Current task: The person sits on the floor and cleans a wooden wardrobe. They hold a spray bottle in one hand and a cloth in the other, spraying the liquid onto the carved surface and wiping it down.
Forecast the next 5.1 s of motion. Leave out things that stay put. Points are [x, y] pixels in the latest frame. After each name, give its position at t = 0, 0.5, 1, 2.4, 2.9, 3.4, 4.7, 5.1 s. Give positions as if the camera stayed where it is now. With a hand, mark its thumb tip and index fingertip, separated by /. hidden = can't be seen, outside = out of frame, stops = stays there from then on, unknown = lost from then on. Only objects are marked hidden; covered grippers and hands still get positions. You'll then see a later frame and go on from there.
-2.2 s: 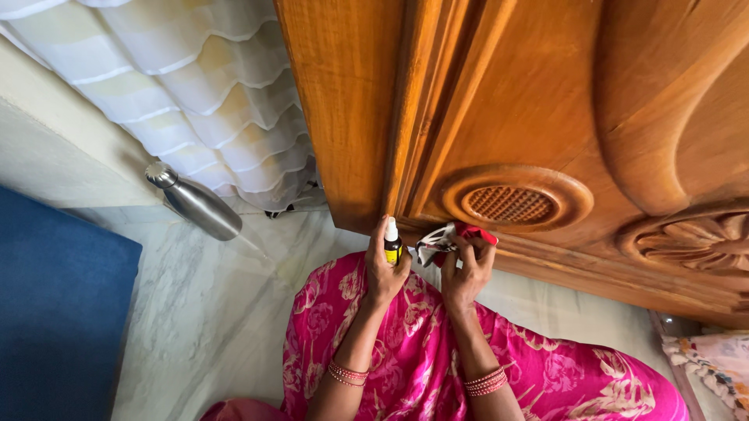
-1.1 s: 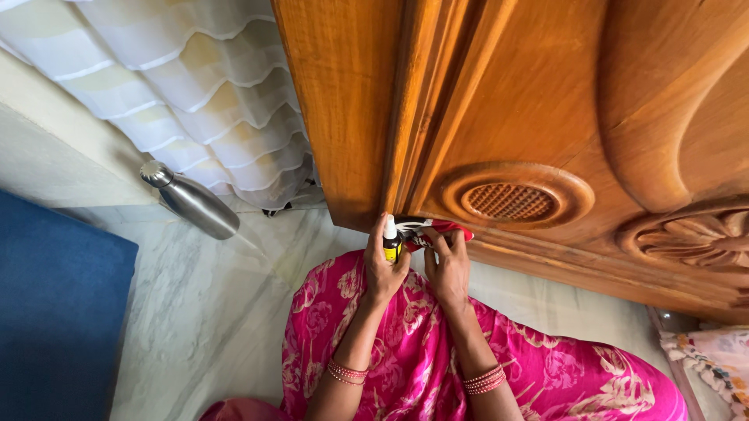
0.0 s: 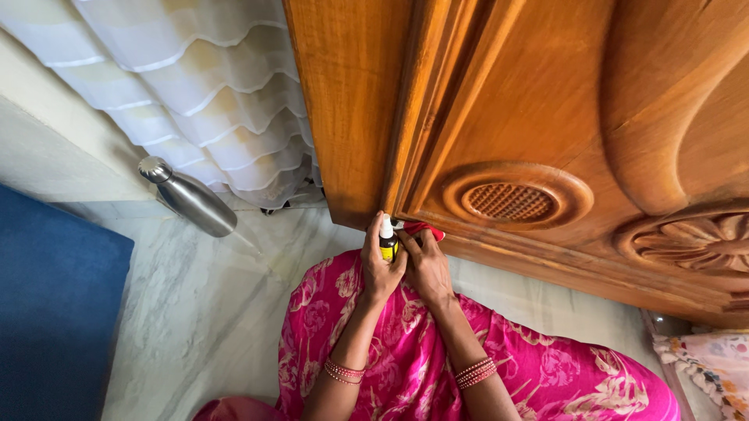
red, white and black patterned cloth: [417, 229] [421, 230] [415, 225] [441, 238] [447, 235] [435, 235] [428, 230] [451, 235]
right hand: [405, 253]/[400, 230] [421, 248]/[421, 229] [406, 245]/[405, 225] [441, 252]/[442, 238] [452, 246]/[454, 231] [434, 249]/[437, 233] [428, 250]/[426, 229] [461, 250]/[460, 234]

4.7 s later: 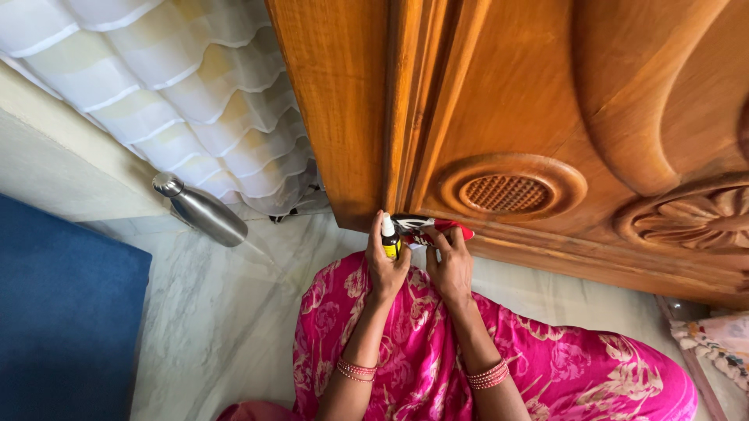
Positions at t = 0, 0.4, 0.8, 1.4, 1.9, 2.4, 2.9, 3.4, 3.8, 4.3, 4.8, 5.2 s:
red, white and black patterned cloth: [429, 228] [453, 232] [442, 224] [433, 230] [435, 224] [425, 229] [439, 230] [433, 226] stops
right hand: [431, 248]/[428, 227] [464, 245]/[461, 230] [446, 242]/[445, 221] [435, 246]/[433, 228] [442, 240]/[446, 221] [425, 248]/[420, 227] [448, 242]/[447, 226] [440, 240]/[442, 224] [429, 247]/[431, 226] [445, 242]/[444, 228] [439, 244]/[440, 229] [435, 245]/[435, 229]

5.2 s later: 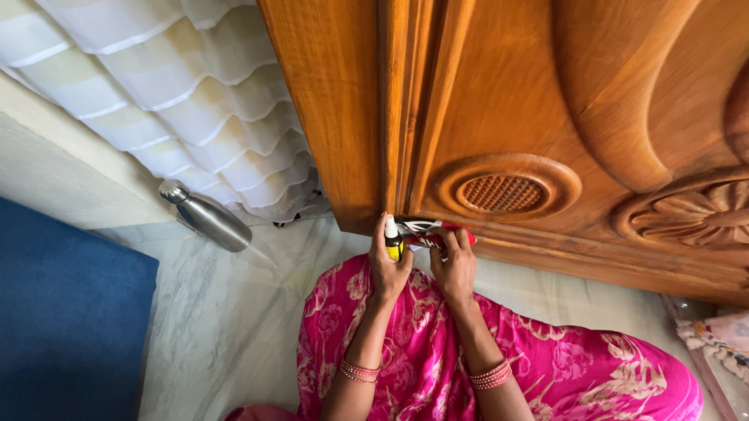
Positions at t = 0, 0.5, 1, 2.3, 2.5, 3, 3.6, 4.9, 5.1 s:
red, white and black patterned cloth: [433, 232] [428, 234] [433, 234] [440, 233] [440, 231] [433, 234] [443, 234] [451, 234] [450, 234]
right hand: [435, 246]/[436, 231] [425, 250]/[427, 232] [434, 248]/[431, 234] [446, 243]/[447, 231] [445, 244]/[447, 229] [430, 251]/[432, 233] [449, 245]/[450, 232] [458, 243]/[462, 234] [457, 244]/[461, 234]

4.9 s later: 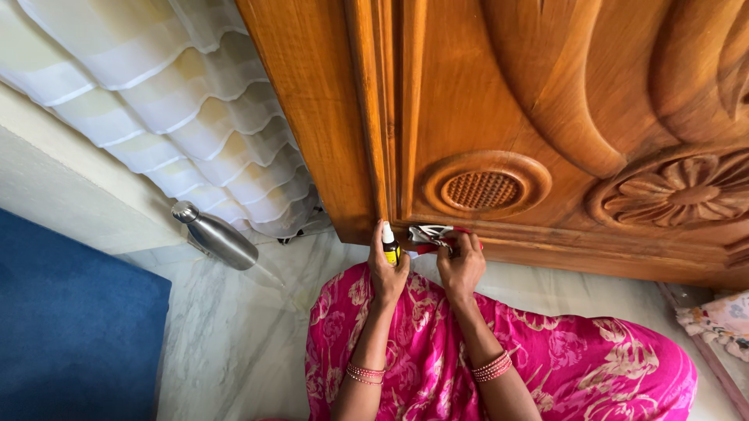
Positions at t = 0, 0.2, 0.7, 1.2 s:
small dark spray bottle with yellow label: [390, 247] [390, 248] [392, 247] [409, 253]
left hand: [401, 250]/[379, 221] [401, 250]/[379, 221] [402, 252]/[382, 222] [419, 259]/[394, 226]
right hand: [446, 245]/[449, 237] [445, 246]/[449, 237] [428, 253]/[431, 238] [435, 251]/[434, 237]

